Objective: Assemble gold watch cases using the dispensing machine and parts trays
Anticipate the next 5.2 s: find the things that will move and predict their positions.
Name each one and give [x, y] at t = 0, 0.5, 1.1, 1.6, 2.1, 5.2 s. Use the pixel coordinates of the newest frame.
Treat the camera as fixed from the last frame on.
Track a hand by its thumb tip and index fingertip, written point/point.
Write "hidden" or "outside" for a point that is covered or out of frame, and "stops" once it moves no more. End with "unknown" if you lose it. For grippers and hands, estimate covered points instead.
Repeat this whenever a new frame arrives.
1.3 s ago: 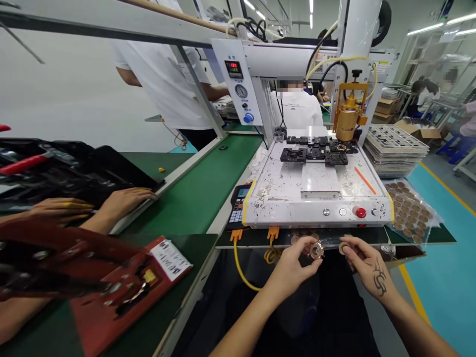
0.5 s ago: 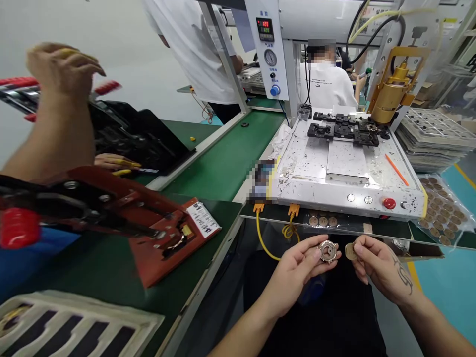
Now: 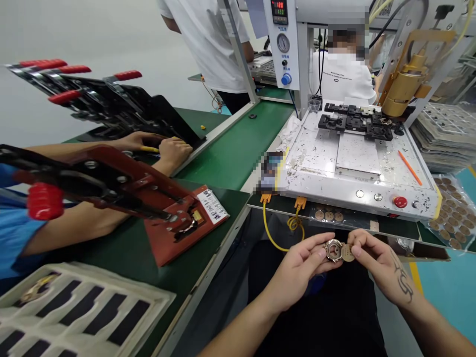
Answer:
gold watch case: [334, 250] [335, 253] [334, 253] [323, 241] [303, 252] [183, 231]
round bronze disc: [347, 253] [336, 255] [334, 253] [323, 242] [302, 254] hidden
left hand: [330, 249]/[337, 235] [334, 253]/[339, 238] [337, 260]/[340, 243] [324, 250]/[320, 235] [305, 254]/[305, 256] unknown
right hand: [352, 246]/[356, 259] [341, 248]/[346, 260] [340, 251]/[347, 260] [326, 243]/[329, 247] [308, 265]/[293, 246] unknown

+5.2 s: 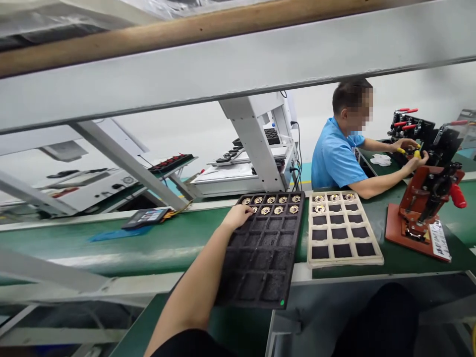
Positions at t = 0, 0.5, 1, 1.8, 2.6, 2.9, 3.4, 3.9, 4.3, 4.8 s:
gold watch case: [319, 208] [320, 206] [361, 198] hidden hidden hidden hidden hidden hidden hidden
left hand: [260, 208]/[257, 207] [316, 201]/[312, 200] [357, 202]/[356, 201] unknown

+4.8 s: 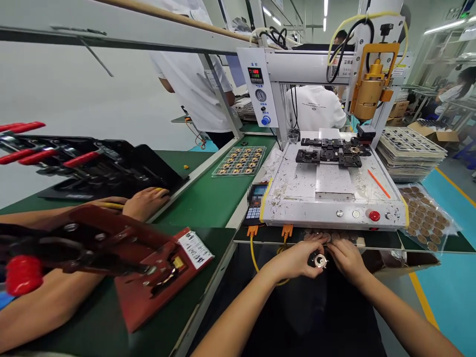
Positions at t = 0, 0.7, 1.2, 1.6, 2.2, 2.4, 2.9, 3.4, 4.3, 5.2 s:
gold watch case: [320, 261] [325, 249] [320, 262] [323, 267] [323, 271] [323, 272] [324, 275] [326, 278] [305, 275] [222, 301]
round bronze disc: hidden [358, 251] [341, 258] [348, 268] [346, 274] [338, 273] [326, 277] [326, 279] [307, 273] [255, 267]
red toggle press with lever: [115, 253] [115, 253] [115, 253] [115, 253] [115, 253] [115, 253] [115, 253] [115, 253] [115, 253] [107, 271]
left hand: [319, 273]/[325, 261] [326, 257]/[328, 245] [321, 263]/[321, 250] [320, 267]/[325, 255] [319, 271]/[325, 258] [320, 273]/[326, 259] [322, 278]/[328, 261] [327, 282]/[331, 265] [309, 278]/[309, 281] [81, 263]/[28, 319]
right hand: [331, 251]/[324, 250] [357, 248]/[354, 246] [343, 252]/[344, 258] [350, 260]/[355, 272] [348, 264]/[355, 279] [340, 264]/[347, 278] [329, 269]/[337, 282] [330, 274]/[338, 284] [307, 279]/[312, 277] [258, 280]/[248, 262]

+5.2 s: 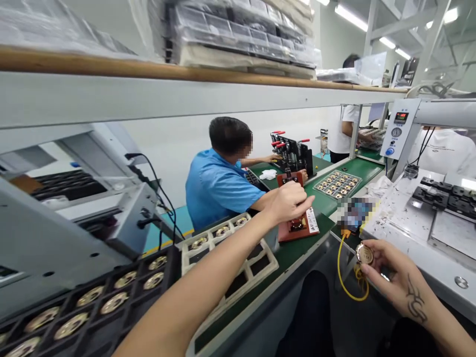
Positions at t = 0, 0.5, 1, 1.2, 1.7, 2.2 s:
gold watch case: [296, 225] [296, 225] [280, 222] [273, 220] [234, 228] [251, 239]
gold watch case: [364, 254] [317, 225] [302, 218] [294, 222] [282, 224] [282, 224]
round bronze disc: [364, 254] [322, 226] hidden hidden hidden hidden
red toggle press with lever: [294, 203] [289, 196] [289, 196] [289, 196] [289, 196] [284, 199]
right hand: [364, 265]/[361, 247] [318, 230]/[318, 222] [301, 221]/[304, 219] [293, 225]/[295, 220] [297, 155]/[292, 167] [290, 203]/[280, 201]

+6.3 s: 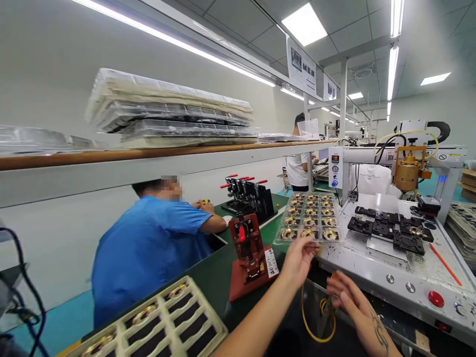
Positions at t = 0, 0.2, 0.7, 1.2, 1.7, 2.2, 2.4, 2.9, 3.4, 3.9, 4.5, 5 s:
gold watch case: [417, 231] [417, 231] [417, 231] [417, 231] [417, 231] [417, 231] [417, 231] [417, 231] [417, 231] [417, 231] [413, 220] [413, 205]
gold watch case: [176, 292] [176, 292] [176, 292] [163, 301] [167, 286] [177, 294] [177, 294] [179, 290] [216, 269] [338, 266] [466, 260] [449, 230]
clear plastic tray of gold parts: [309, 218] [322, 232] [315, 290] outside outside hidden hidden hidden hidden hidden hidden hidden
beige compartment tray: [152, 327] [152, 327] [152, 327] [118, 356] [113, 341] [154, 349] [153, 355] [203, 303] stops
left hand: [310, 233]/[310, 233] [327, 265]/[327, 261] outside outside outside outside outside [192, 283]/[187, 282] [218, 271]/[217, 271] [333, 274]/[338, 282] [418, 227]/[412, 224] [423, 213]/[417, 211]
right hand: [343, 291]/[333, 277] [340, 263]/[331, 249] unknown

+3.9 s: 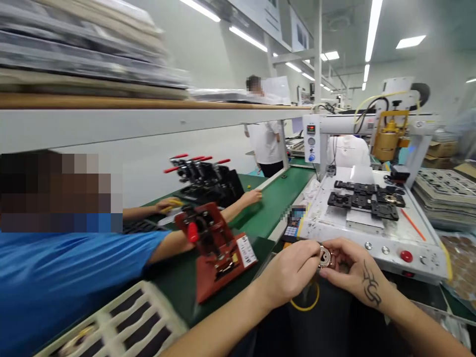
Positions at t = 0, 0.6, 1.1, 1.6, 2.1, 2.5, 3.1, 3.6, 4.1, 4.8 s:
gold watch case: [390, 198] [389, 191] [390, 177] [351, 185] [332, 231] [342, 287] [341, 290] [348, 277] [338, 291] [341, 296]
gold watch case: [324, 257] [449, 229] [426, 199] [390, 190] [384, 189] [384, 189] [384, 189] [384, 189] [384, 189] hidden
round bronze disc: hidden hidden hidden hidden hidden hidden hidden [382, 289] [359, 289] [351, 299]
left hand: [317, 263]/[323, 267] [393, 197]/[387, 194] [398, 184]/[393, 182] [357, 195]/[357, 188] [336, 237]/[336, 224] [341, 295]/[345, 281] [339, 302]/[346, 290] [349, 287]/[351, 279] [345, 292]/[341, 280] [338, 293]/[344, 284]
right hand: [320, 273]/[318, 252] [429, 240]/[427, 228] [407, 203]/[410, 200] [384, 197]/[384, 195] [419, 215]/[417, 215] [381, 273]/[378, 273] [349, 287]/[343, 287] [381, 291]/[377, 290] [359, 282]/[362, 290] [354, 291]/[363, 308]

